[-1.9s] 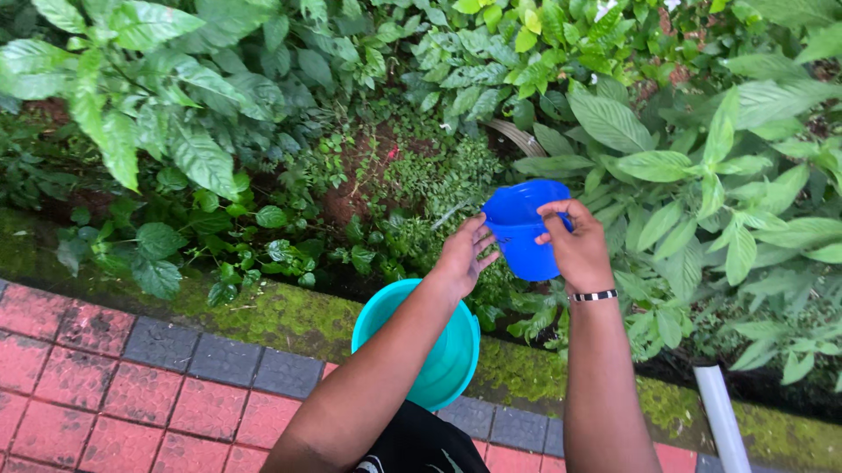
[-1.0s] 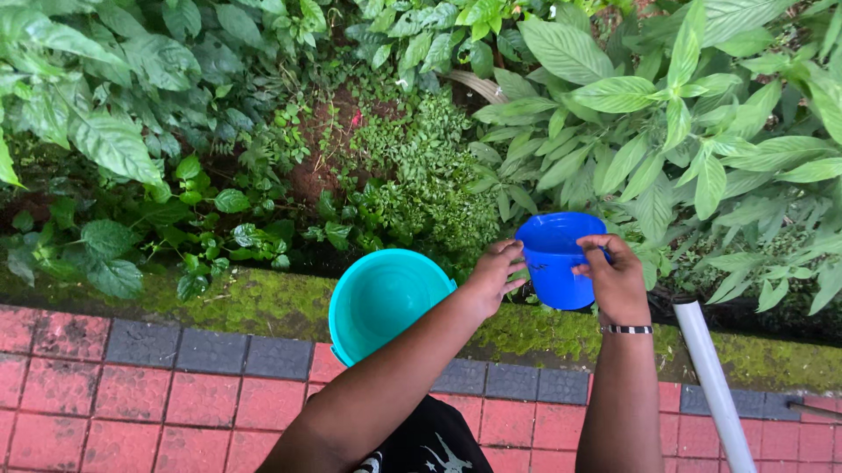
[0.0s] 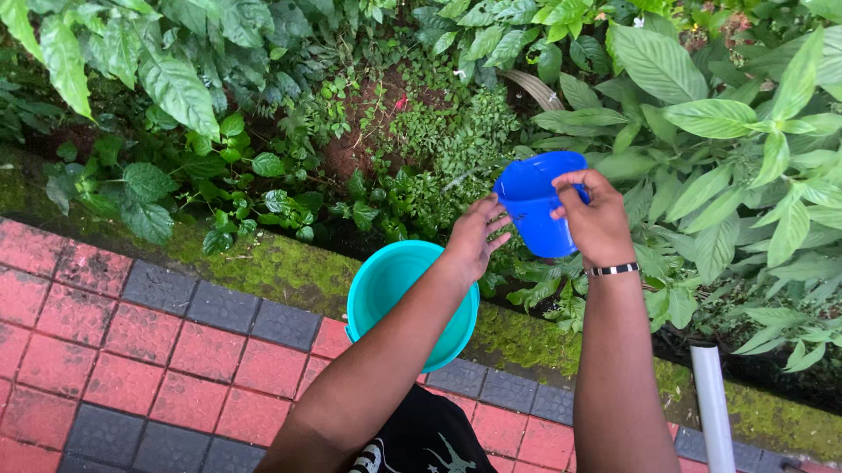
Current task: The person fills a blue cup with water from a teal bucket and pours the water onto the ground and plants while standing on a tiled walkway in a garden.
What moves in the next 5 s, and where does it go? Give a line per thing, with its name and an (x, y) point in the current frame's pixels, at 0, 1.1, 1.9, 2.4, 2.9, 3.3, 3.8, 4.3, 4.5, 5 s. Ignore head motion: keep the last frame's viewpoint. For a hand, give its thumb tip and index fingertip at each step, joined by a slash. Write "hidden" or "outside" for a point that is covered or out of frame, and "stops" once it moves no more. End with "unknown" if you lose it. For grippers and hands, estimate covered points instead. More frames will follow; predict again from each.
blue plastic cup: (542, 202) (592, 274) (559, 198) (540, 197) (560, 188) (532, 250) (554, 182) (518, 242) (543, 194) (530, 237)
left hand: (492, 198)/(500, 195) (551, 252)/(554, 251) (513, 207)/(522, 201) (501, 212)/(507, 212) (514, 204)/(523, 204) (500, 257)/(508, 252) (510, 206)/(517, 194) (493, 253)/(498, 247) (505, 219)/(507, 212) (496, 258)/(499, 252)
right hand: (559, 185)/(557, 183) (618, 260)/(616, 256) (578, 192)/(576, 194) (556, 185)/(557, 179) (576, 185)/(576, 181) (549, 228)/(549, 225) (567, 164)/(571, 161) (533, 216)/(533, 212) (557, 182)/(560, 177) (542, 227)/(542, 220)

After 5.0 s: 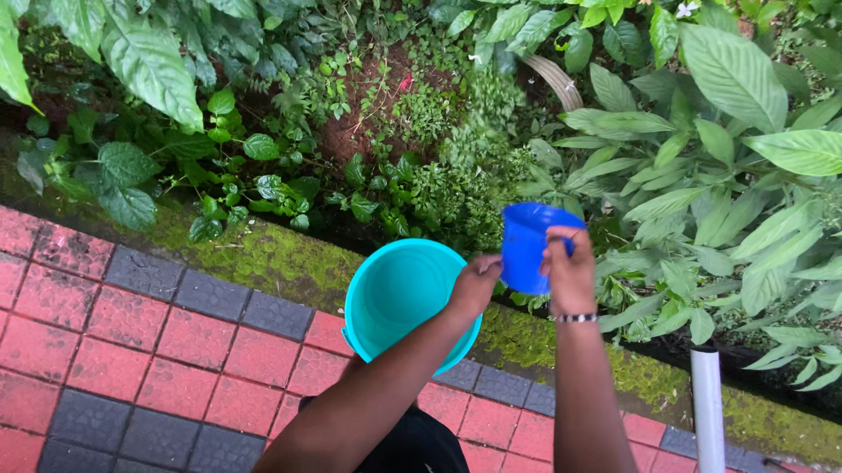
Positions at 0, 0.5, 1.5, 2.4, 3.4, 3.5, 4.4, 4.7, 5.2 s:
blue plastic cup: (537, 247) (563, 246) (444, 293) (414, 307) (460, 336) (477, 322) (588, 330) (623, 324) (631, 300)
left hand: (498, 265)/(501, 258) (526, 274)/(521, 258) (404, 290)/(415, 296) (399, 334)/(397, 337) (405, 289)/(422, 296) (419, 279)/(439, 283) (539, 292)/(550, 267) (576, 291)/(578, 265) (587, 271)/(585, 243)
right hand: (551, 239)/(552, 232) (591, 238)/(594, 239) (457, 293)/(474, 279) (395, 314)/(405, 294) (484, 350)/(493, 348) (503, 352)/(513, 353) (633, 341)/(643, 345) (672, 335)/(684, 341) (685, 305)/(691, 310)

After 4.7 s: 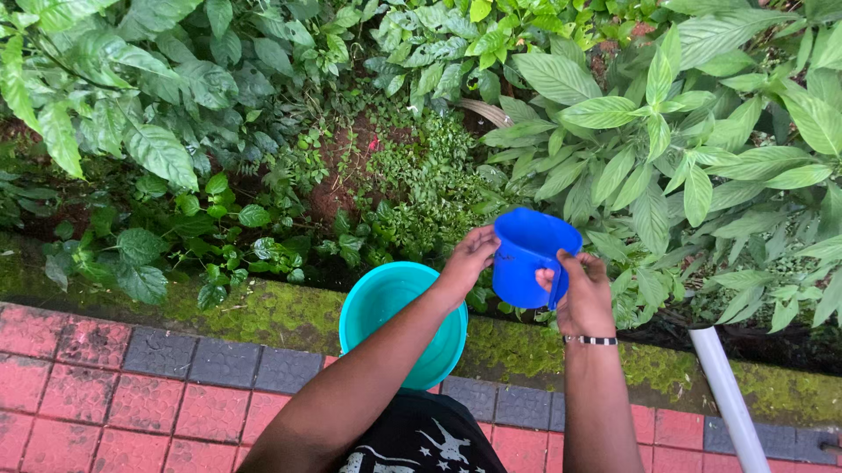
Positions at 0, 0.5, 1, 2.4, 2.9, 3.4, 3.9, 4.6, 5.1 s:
blue plastic cup: (534, 258) (534, 238) (524, 220) (521, 222) (528, 230) (551, 258) (560, 271) (505, 182) (541, 207)
left hand: (495, 241)/(499, 227) (497, 225)/(499, 210) (488, 207)/(487, 190) (488, 208)/(485, 192) (495, 215)/(493, 198) (520, 241)/(520, 225) (528, 254)/(527, 238) (450, 193)/(458, 178) (473, 201)/(482, 190)
right hand: (563, 253)/(576, 257) (564, 230)/(573, 234) (553, 207)/(563, 212) (551, 209)/(561, 215) (559, 219)/(569, 224) (587, 252)/(593, 257) (597, 263)/(602, 266) (537, 158)/(543, 162) (579, 196)/(584, 199)

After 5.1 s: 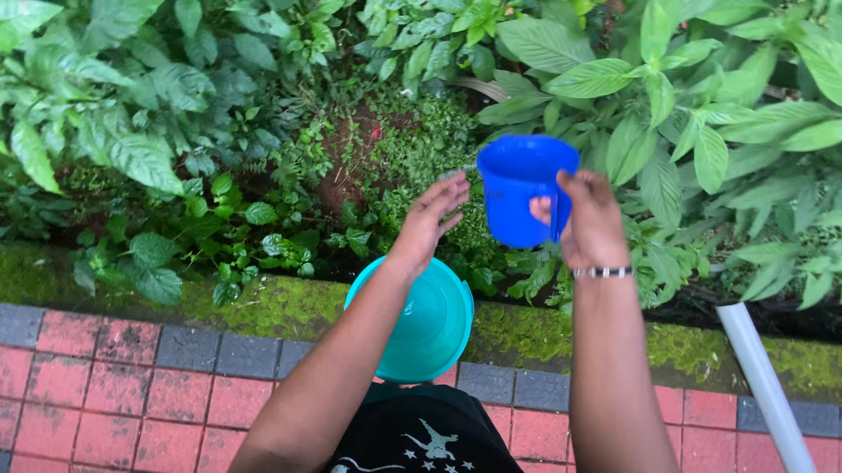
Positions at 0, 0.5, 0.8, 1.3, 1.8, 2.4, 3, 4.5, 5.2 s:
blue plastic cup: (526, 189) (555, 285) (545, 287) (529, 279) (529, 277) (531, 272) (529, 271) (534, 275) (540, 258)
left hand: (452, 188)/(465, 175) (515, 266)/(515, 266) (512, 273)/(506, 273) (496, 263)/(491, 260) (500, 260)/(490, 253) (501, 255)/(496, 250) (498, 251)/(489, 247) (506, 254)/(499, 251) (505, 231)/(504, 234)
right hand: (565, 174)/(572, 177) (586, 283)/(593, 283) (572, 291)/(584, 285) (552, 281)/(564, 277) (556, 279)/(565, 279) (558, 278)/(565, 274) (554, 276)/(560, 268) (563, 273)/(581, 266) (566, 237)/(564, 238)

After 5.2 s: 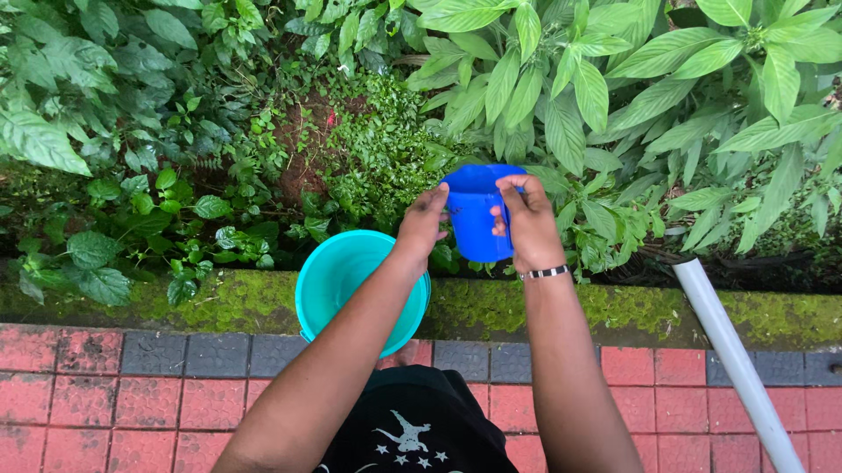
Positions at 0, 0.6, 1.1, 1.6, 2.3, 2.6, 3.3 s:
blue plastic cup: (483, 212) (487, 248) (488, 221) (499, 241) (497, 201) (492, 226) (485, 213)
left hand: (444, 186)/(450, 194) (456, 236)/(455, 240) (448, 214)/(453, 212) (463, 235)/(468, 240) (459, 211)/(459, 196) (455, 223)/(454, 221) (450, 218)/(449, 211)
right hand: (503, 184)/(502, 186) (505, 241)/(500, 237) (507, 206)/(503, 205) (519, 234)/(513, 232) (526, 211)/(517, 210) (517, 229)/(508, 227) (508, 218)/(501, 218)

